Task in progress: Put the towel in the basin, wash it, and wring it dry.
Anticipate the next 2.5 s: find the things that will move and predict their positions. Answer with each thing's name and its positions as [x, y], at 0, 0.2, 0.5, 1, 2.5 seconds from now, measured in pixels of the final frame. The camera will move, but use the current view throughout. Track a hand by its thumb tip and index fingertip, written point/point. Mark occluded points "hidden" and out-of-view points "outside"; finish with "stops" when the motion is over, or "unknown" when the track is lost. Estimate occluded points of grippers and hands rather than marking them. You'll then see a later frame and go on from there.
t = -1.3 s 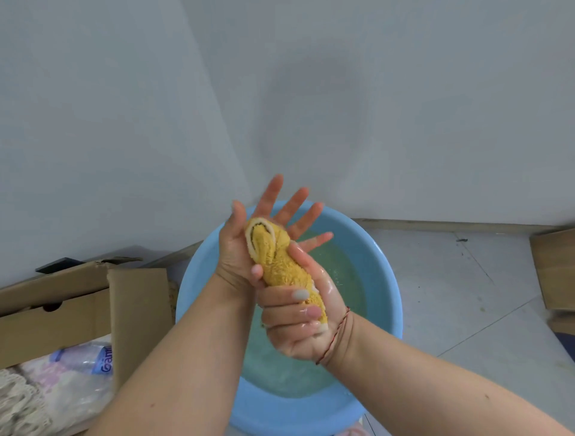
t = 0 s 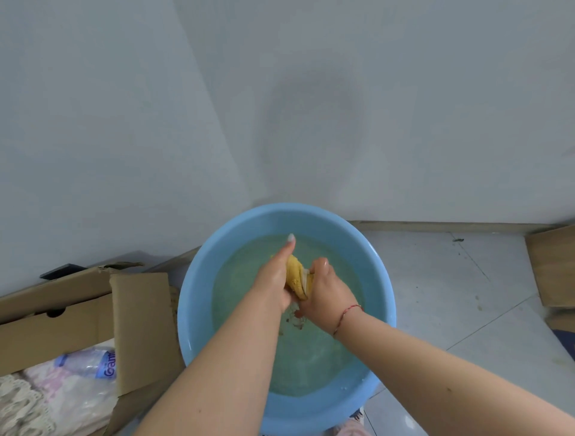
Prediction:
yellow towel: [297, 277] [295, 275] [306, 268] [322, 263] [370, 260]
left hand: [302, 237]/[303, 260] [291, 250]/[296, 253] [279, 265]/[293, 227] [318, 240]/[340, 242] [336, 252]/[337, 244]
right hand: [305, 296]/[312, 275] [300, 286]/[307, 273] [327, 250]/[333, 254] [363, 215]/[321, 239] [388, 273]/[387, 269]

